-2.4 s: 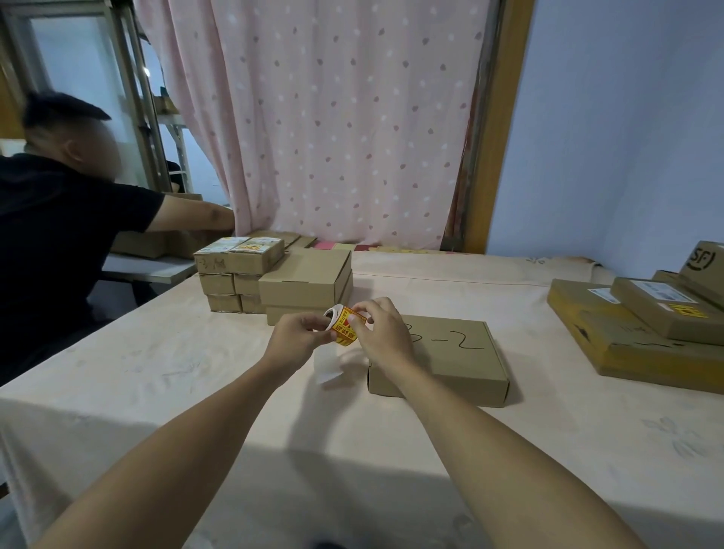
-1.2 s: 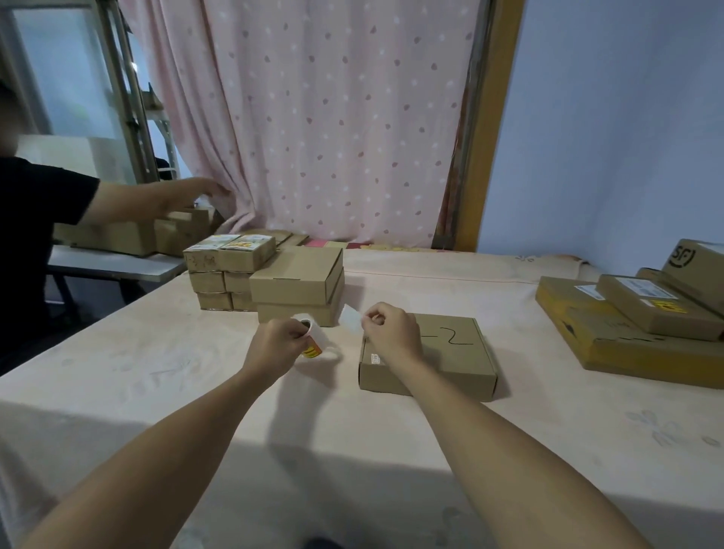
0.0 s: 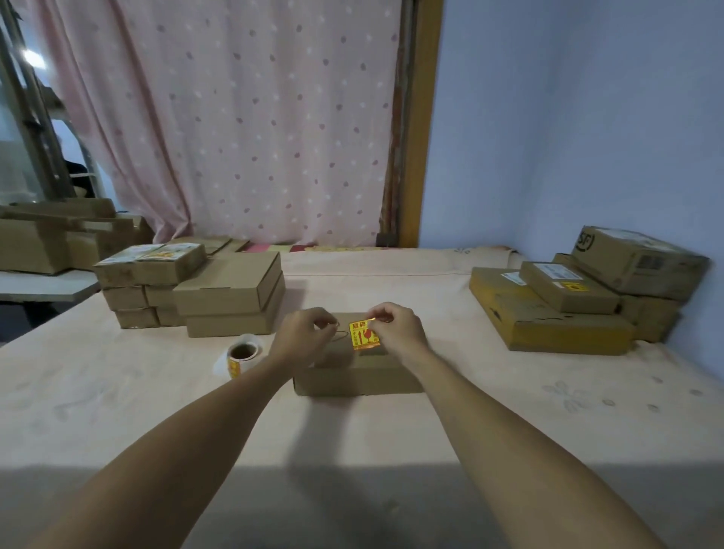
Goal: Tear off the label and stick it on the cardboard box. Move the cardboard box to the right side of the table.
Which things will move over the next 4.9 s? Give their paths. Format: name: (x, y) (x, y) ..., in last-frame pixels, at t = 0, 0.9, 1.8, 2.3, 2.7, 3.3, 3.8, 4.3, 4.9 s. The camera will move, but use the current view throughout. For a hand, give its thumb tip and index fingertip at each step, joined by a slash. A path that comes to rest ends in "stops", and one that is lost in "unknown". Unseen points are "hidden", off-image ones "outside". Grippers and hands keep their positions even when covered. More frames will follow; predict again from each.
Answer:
yellow fragile label: (364, 334) (396, 344) (396, 345) (412, 330) (471, 306) (499, 293) (489, 288) (498, 287) (532, 289)
cardboard box marked 3-2: (356, 360) (356, 360) (362, 352) (382, 330) (454, 298) (511, 284) (517, 284) (526, 282) (550, 283)
small cardboard box with white shipping label: (567, 286) (567, 286) (567, 286) (567, 286) (567, 286) (567, 286) (571, 282) (587, 268) (564, 258)
left hand: (333, 324)/(337, 324) (389, 340)/(389, 335) (305, 346)/(297, 353) (317, 319)/(319, 324) (440, 303)/(405, 309) (488, 297)/(475, 303) (472, 287)/(471, 294) (481, 287)/(480, 292) (527, 278)/(523, 294)
right hand: (373, 324)/(366, 318) (405, 333)/(397, 329) (411, 343)/(416, 340) (431, 334)/(431, 341) (492, 315)/(495, 321) (568, 302)/(567, 308) (559, 297)/(572, 291) (595, 263)/(591, 278) (551, 275)/(556, 269)

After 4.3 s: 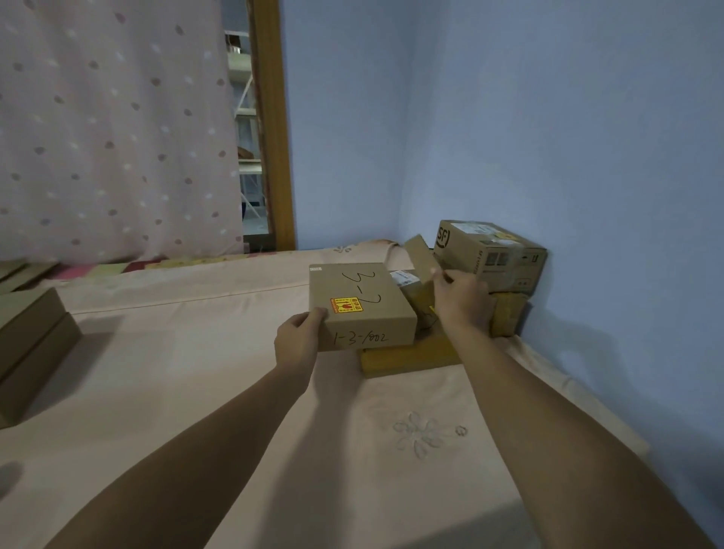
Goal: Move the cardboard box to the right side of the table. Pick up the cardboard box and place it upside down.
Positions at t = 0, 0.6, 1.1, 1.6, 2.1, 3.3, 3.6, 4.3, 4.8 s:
yellow fragile label: (346, 304) (385, 300) (399, 293) (396, 295) (405, 289) hidden hidden hidden hidden
cardboard box marked 3-2: (361, 303) (385, 300) (399, 294) (393, 297) (401, 293) (398, 294) (403, 291) stops
small cardboard box with white shipping label: (436, 272) (407, 266) (427, 262) (407, 261) (425, 260) (421, 260) (421, 261) (436, 252) (436, 252)
cardboard box with writing on its side: (23, 323) (23, 323) (23, 323) (23, 323) (23, 323) (23, 323) (23, 323) (23, 323) (46, 333)
left hand: (319, 311)/(322, 315) (371, 293)/(373, 310) (403, 293)/(382, 279) (407, 308)/(392, 293) (412, 304)/(404, 298) (409, 303)/(395, 297) (381, 309)/(369, 301) (27, 328)/(12, 330) outside
right hand: (439, 267)/(438, 284) (393, 288)/(400, 278) (410, 291)/(417, 263) (409, 291)/(413, 266) (417, 280)/(423, 266) (416, 295)/(424, 265) (407, 294)/(414, 262) (117, 305)/(143, 280) outside

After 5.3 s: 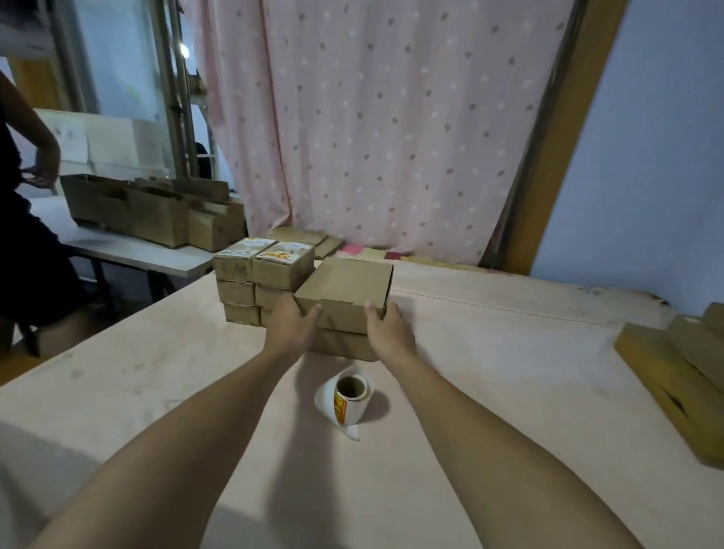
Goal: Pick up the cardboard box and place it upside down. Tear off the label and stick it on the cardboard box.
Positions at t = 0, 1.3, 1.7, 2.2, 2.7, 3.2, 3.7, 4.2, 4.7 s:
roll of yellow labels: (351, 398) (351, 398) (351, 398) (351, 398) (351, 398) (351, 398) (350, 408) (346, 392) (383, 372)
cardboard box with writing on its side: (345, 293) (548, 303) (548, 394) (503, 405) (506, 412) stops
left hand: (318, 304)/(302, 305) (479, 348)/(494, 315) (456, 403)/(475, 368) (440, 381)/(428, 378) (408, 374)/(422, 366) (311, 398)/(341, 382) (324, 406)/(343, 389) (340, 401)/(344, 378) (373, 381)/(369, 368)
right hand: (370, 301)/(383, 303) (567, 332)/(536, 346) (576, 384)/(569, 394) (528, 428)/(528, 464) (499, 384)/(492, 411) (389, 389)/(388, 415) (365, 401)/(355, 392) (358, 386)/(352, 385) (395, 358)/(387, 331)

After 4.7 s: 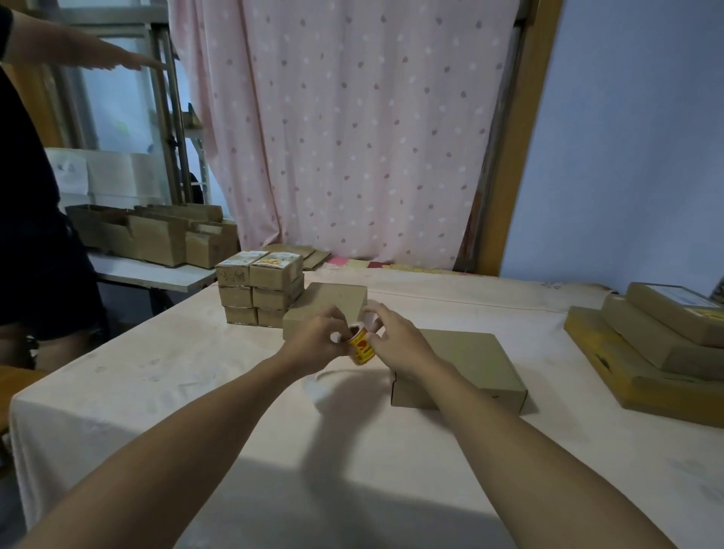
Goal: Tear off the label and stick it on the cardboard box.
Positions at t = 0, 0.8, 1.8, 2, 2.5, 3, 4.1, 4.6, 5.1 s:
roll of yellow labels: (360, 344) (370, 340) (353, 357) (361, 364) (358, 368) stops
yellow fragile label: hidden hidden (400, 334) (411, 344) (439, 359) (492, 365) (491, 366) (491, 365) (494, 373)
left hand: (352, 351)/(348, 342) (370, 342)/(370, 336) (353, 358)/(363, 350) (357, 369)/(368, 369) (372, 360)/(375, 360) (468, 356)/(470, 358) (484, 357)/(480, 357) (460, 361)/(452, 355) (417, 370)/(404, 372)
right hand: (369, 331)/(362, 311) (373, 345)/(381, 325) (411, 341)/(410, 341) (424, 340)/(421, 342) (448, 354)/(452, 348) (494, 363)/(492, 350) (496, 362)/(493, 358) (510, 370)/(504, 365) (512, 386)/(518, 401)

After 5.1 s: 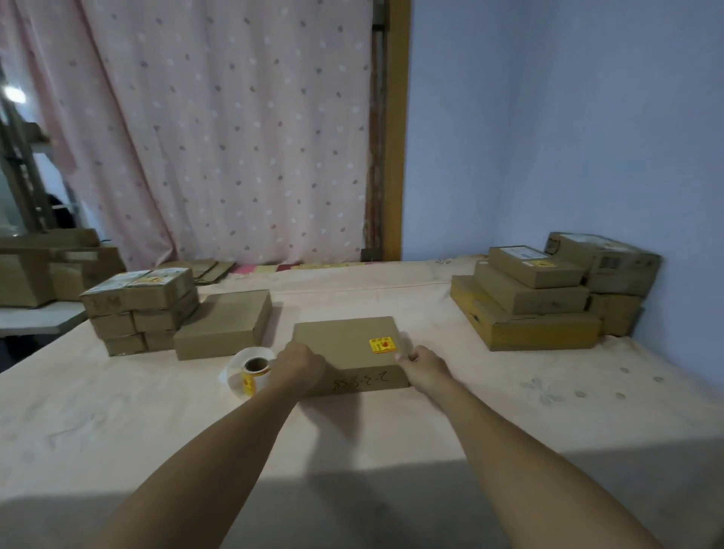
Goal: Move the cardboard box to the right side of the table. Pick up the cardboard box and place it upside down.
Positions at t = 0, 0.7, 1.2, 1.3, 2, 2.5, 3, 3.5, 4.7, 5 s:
cardboard box with writing on its side: (350, 353) (433, 295) (490, 249) (503, 249) (529, 254) (534, 256) (545, 251) stops
yellow fragile label: (382, 344) (477, 293) (517, 244) (525, 240) (548, 243) stops
plain flat cardboard box: (225, 323) (225, 323) (225, 323) (225, 323) (225, 323) (225, 323) (225, 323) (225, 323) (244, 317) (280, 306)
left hand: (314, 357)/(304, 362) (397, 289)/(364, 300) (512, 250)/(492, 255) (516, 242)/(501, 252) (528, 241)/(518, 255) (525, 248)/(520, 253) (485, 271)/(471, 272) (291, 288)/(279, 288) (201, 315)/(203, 328) (236, 302)/(238, 313)
right hand: (397, 352)/(406, 364) (483, 310)/(484, 313) (527, 257)/(527, 272) (535, 262)/(537, 270) (565, 265)/(569, 265) (561, 277)/(565, 276) (507, 275)/(502, 276) (341, 281)/(346, 282) (263, 314)/(268, 316) (307, 303)/(311, 306)

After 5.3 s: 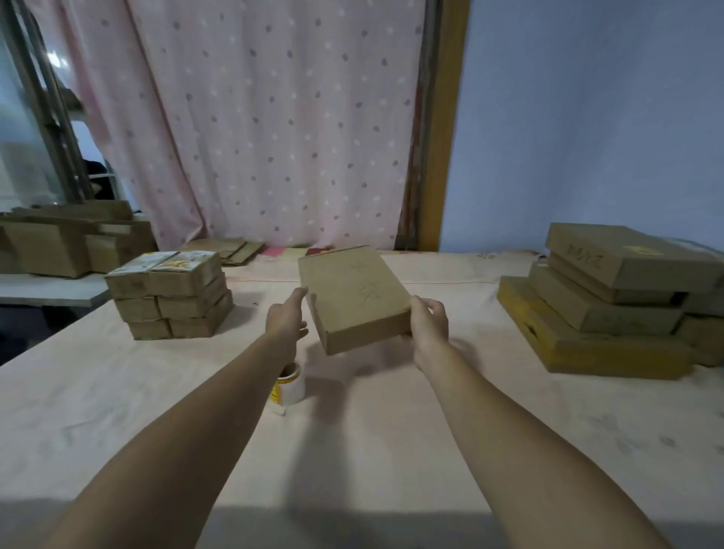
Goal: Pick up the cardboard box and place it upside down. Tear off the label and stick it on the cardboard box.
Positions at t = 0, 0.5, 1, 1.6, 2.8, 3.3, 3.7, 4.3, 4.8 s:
roll of yellow labels: (287, 384) (287, 384) (287, 384) (286, 382) (329, 335) (333, 337) (314, 352) (307, 365) (301, 377)
plain flat cardboard box: (354, 298) (419, 331) (422, 363) stops
yellow fragile label: hidden hidden hidden hidden (339, 332) (345, 346) (359, 335) (377, 347) (403, 352)
left hand: (303, 287)/(299, 307) (363, 312)/(350, 325) (374, 362)/(356, 365) (264, 368)/(279, 364) (334, 355)/(340, 339) (340, 347)/(332, 345) (314, 358)/(317, 349) (308, 393)/(299, 389) (376, 345)/(375, 348)
right hand: (408, 301)/(413, 302) (490, 314)/(484, 337) (479, 364)/(470, 351) (433, 356)/(421, 348) (344, 339)/(349, 327) (337, 343)/(352, 337) (376, 336)/(369, 335) (390, 344)/(388, 344) (417, 346)/(409, 338)

